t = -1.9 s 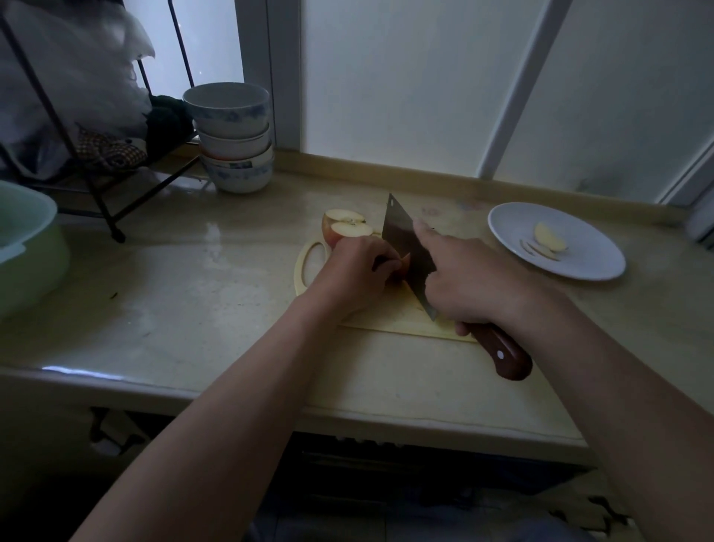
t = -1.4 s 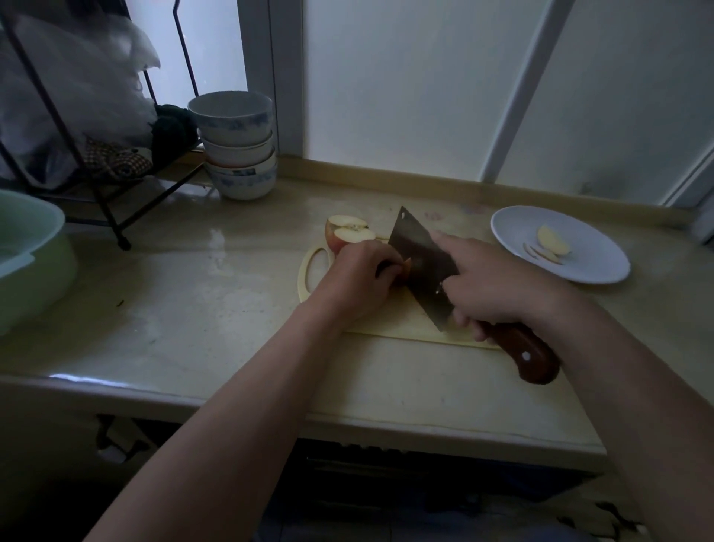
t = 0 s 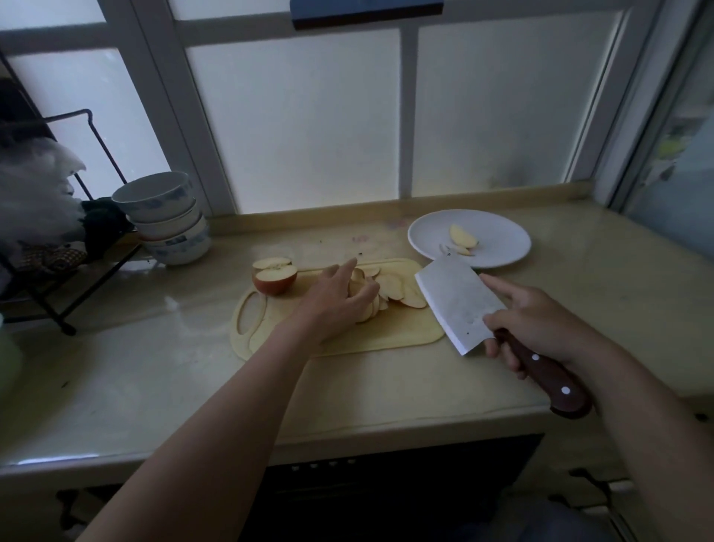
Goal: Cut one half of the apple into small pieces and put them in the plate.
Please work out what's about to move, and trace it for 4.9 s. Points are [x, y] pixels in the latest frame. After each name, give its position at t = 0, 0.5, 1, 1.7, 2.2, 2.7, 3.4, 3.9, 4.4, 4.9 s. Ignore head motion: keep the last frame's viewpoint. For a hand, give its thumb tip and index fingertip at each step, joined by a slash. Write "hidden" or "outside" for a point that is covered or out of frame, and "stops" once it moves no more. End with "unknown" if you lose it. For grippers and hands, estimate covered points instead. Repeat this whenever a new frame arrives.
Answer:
cleaver with wooden handle: [466, 307] [423, 318] [403, 310] [474, 249] [507, 242] [527, 226] [502, 213] [464, 225] [479, 241] [481, 238]
pile of apple slices: [383, 291] [396, 290] [392, 279] [485, 212] [497, 224] [481, 229] [463, 234] stops
left hand: [377, 281]/[356, 255] [393, 275]/[381, 260] [401, 271]/[381, 252] [495, 212]/[476, 208] [495, 222]/[481, 220] [474, 223]/[468, 219] [413, 170]/[424, 172] [446, 179]/[438, 161] [477, 226]/[454, 194] [479, 205]/[459, 192]
right hand: [489, 319]/[467, 279] [437, 322]/[422, 274] [414, 311]/[394, 264] [491, 243]/[475, 220] [514, 249]/[510, 219] [539, 245]/[539, 198] [505, 245]/[511, 180] [502, 238]/[500, 226] [510, 253]/[514, 246] [516, 250]/[524, 241]

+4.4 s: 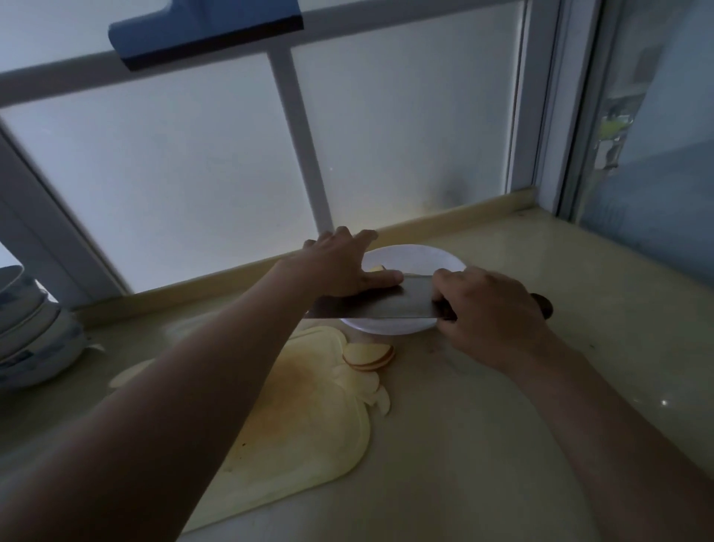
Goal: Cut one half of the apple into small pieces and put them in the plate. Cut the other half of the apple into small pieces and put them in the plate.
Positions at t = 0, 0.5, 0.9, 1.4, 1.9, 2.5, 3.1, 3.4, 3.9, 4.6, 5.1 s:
cleaver with wooden handle: [402, 300] [403, 296] [403, 298] [411, 291] [416, 257] [463, 336] [461, 327] [470, 325] [487, 322] [483, 325] [301, 384]
small bunch of apple slices: [367, 363] [367, 363] [367, 363] [367, 363] [367, 363] [379, 356] [369, 333] [345, 295] [408, 280] [402, 300] [402, 300]
left hand: [401, 277]/[373, 235] [398, 251]/[379, 232] [363, 270]/[343, 243] [346, 194]/[331, 223] [357, 374]/[354, 342] [393, 385]/[388, 329] [359, 337]/[366, 329] [336, 282]/[349, 275] [395, 259]/[401, 268] [366, 276]/[364, 260] [128, 333]/[146, 306]
right hand: [442, 310]/[445, 301] [449, 304]/[455, 294] [456, 309]/[459, 303] [471, 307]/[475, 303] [462, 308]/[449, 301] [499, 395]/[494, 388] [485, 379]/[488, 371] [487, 375]/[487, 369] [496, 367]/[503, 369] [495, 375]/[503, 373] [333, 413]/[327, 412]

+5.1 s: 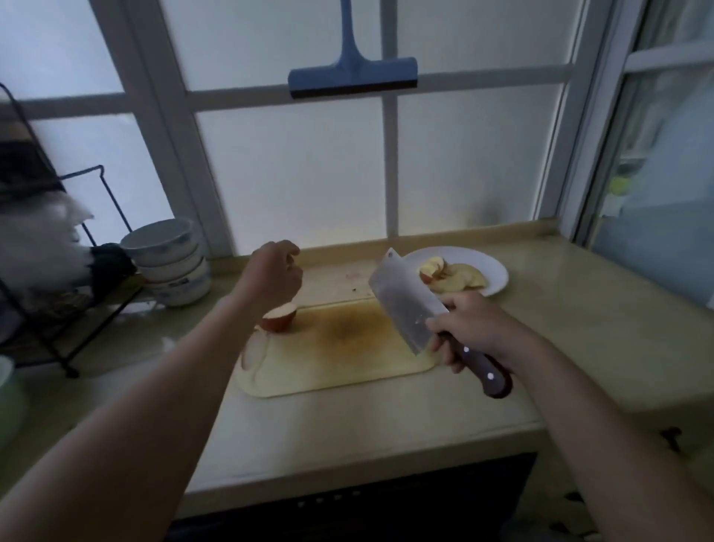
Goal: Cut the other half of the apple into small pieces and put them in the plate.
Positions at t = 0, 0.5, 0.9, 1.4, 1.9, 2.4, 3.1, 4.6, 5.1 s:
cleaver with wooden handle: [411, 304] [364, 317] [372, 315] [375, 314] [367, 313] [355, 299] [358, 307] [354, 309] [367, 325]
red apple half: [279, 317] [275, 310] [315, 316] [336, 314] [342, 308] [339, 309] [338, 310] [345, 303] [336, 307]
left hand: [289, 265]/[295, 252] [287, 328]/[255, 291] [317, 318]/[301, 292] [332, 312]/[332, 281] [351, 328]/[335, 284] [352, 327]/[336, 288] [350, 328]/[334, 289] [354, 321]/[339, 280] [346, 311]/[329, 284]
right hand: [430, 323]/[425, 322] [382, 333]/[375, 331] [389, 329]/[380, 319] [393, 329]/[382, 316] [384, 330]/[375, 309] [377, 315]/[361, 297] [378, 321]/[355, 268] [360, 321]/[344, 270] [386, 337]/[360, 285]

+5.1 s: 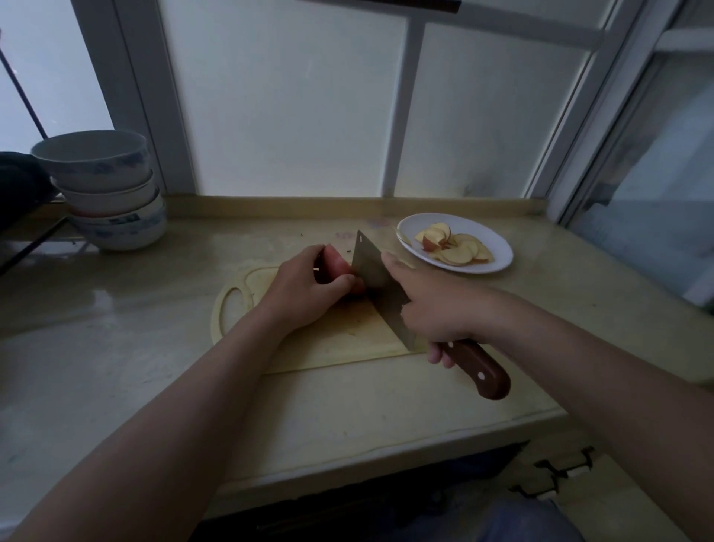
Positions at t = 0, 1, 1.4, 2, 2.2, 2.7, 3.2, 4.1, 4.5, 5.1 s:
cleaver with wooden handle: [386, 294] [377, 265] [376, 266] [377, 266] [375, 265] [375, 272] [368, 267] [379, 290] [389, 277] [412, 267]
red apple half: [340, 269] [348, 274] [347, 274] [348, 275] [347, 275] [347, 271] [347, 270] [342, 268] [341, 277] [326, 280]
left hand: [354, 275]/[330, 242] [360, 298]/[342, 247] [361, 299]/[344, 248] [362, 300]/[345, 248] [363, 299]/[345, 248] [361, 293]/[343, 245] [362, 291]/[342, 243] [355, 275]/[330, 239] [344, 261]/[335, 233] [334, 279]/[315, 239]
right hand: [411, 310]/[379, 246] [405, 284]/[384, 218] [403, 289]/[381, 220] [404, 276]/[381, 215] [403, 281]/[377, 217] [402, 298]/[373, 226] [393, 291]/[366, 222] [403, 309]/[373, 242] [414, 294]/[392, 229] [437, 284]/[425, 253]

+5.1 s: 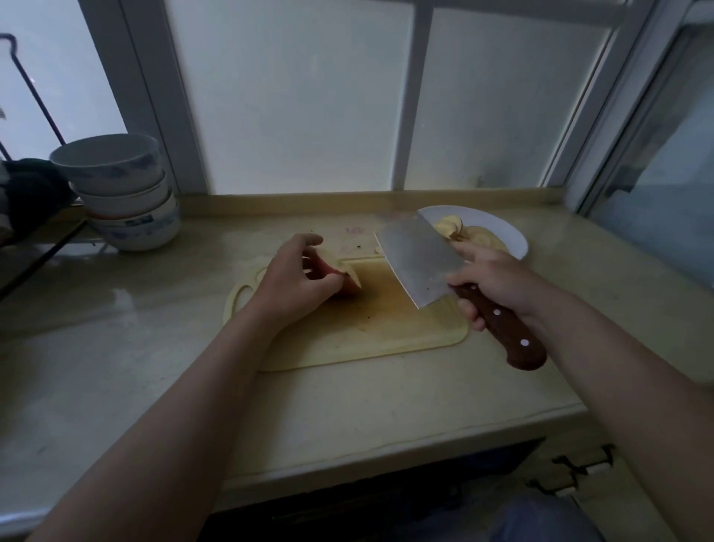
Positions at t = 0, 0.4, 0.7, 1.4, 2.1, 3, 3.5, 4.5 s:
cleaver with wooden handle: [422, 263] [469, 245] [501, 229] [521, 227] [543, 224] [546, 225] [453, 238] [415, 274]
red apple half: [336, 277] [329, 279] [322, 275] [322, 275] [322, 275] [322, 275] [322, 275] [352, 284]
single round apple slice: hidden hidden hidden [479, 218] [479, 211] [476, 234] stops
left hand: [343, 275]/[323, 236] [331, 272]/[315, 236] [414, 201]/[432, 210] [462, 203]/[479, 218] [469, 209]/[480, 208] [456, 224]/[474, 202] [357, 223]/[372, 206] [355, 263]/[333, 239]
right hand: [448, 279]/[435, 248] [491, 270]/[483, 270] [522, 252]/[515, 255] [535, 249]/[545, 246] [546, 246]/[557, 246] [548, 247]/[561, 247] [472, 260]/[468, 253] [442, 293]/[425, 276]

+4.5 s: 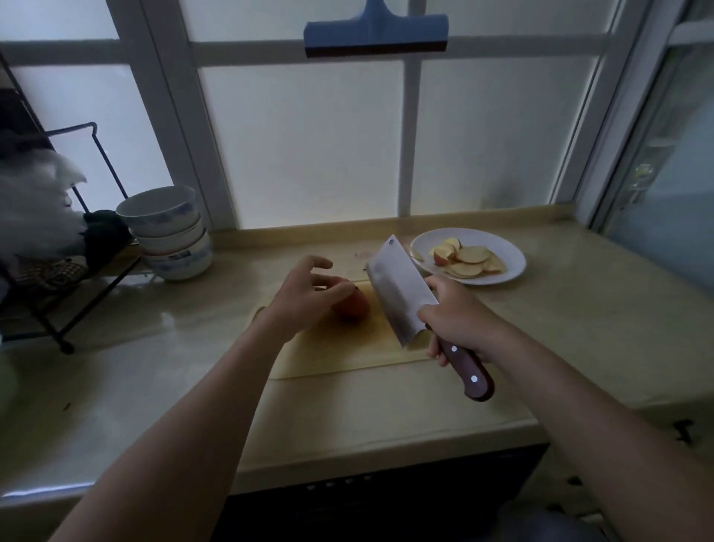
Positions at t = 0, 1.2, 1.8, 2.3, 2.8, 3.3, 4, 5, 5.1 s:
cleaver with wooden handle: [403, 293] [396, 285] [409, 300] [411, 302] [409, 305] [405, 307] [408, 304] [414, 304] [414, 303]
red apple half: [349, 303] [342, 278] [354, 309] [356, 300] [365, 309] [365, 307] [366, 306] [360, 318] [359, 317]
left hand: [351, 284]/[333, 264] [348, 278]/[338, 250] [360, 290]/[357, 291] [366, 297]/[366, 293] [362, 289]/[365, 293] [374, 298]/[374, 288] [377, 299]/[378, 291] [382, 308]/[371, 311] [382, 308]/[373, 311]
right hand: [426, 309]/[412, 294] [414, 300]/[404, 283] [426, 315]/[417, 310] [428, 321]/[416, 314] [426, 318]/[414, 291] [425, 320]/[409, 286] [427, 317]/[414, 288] stops

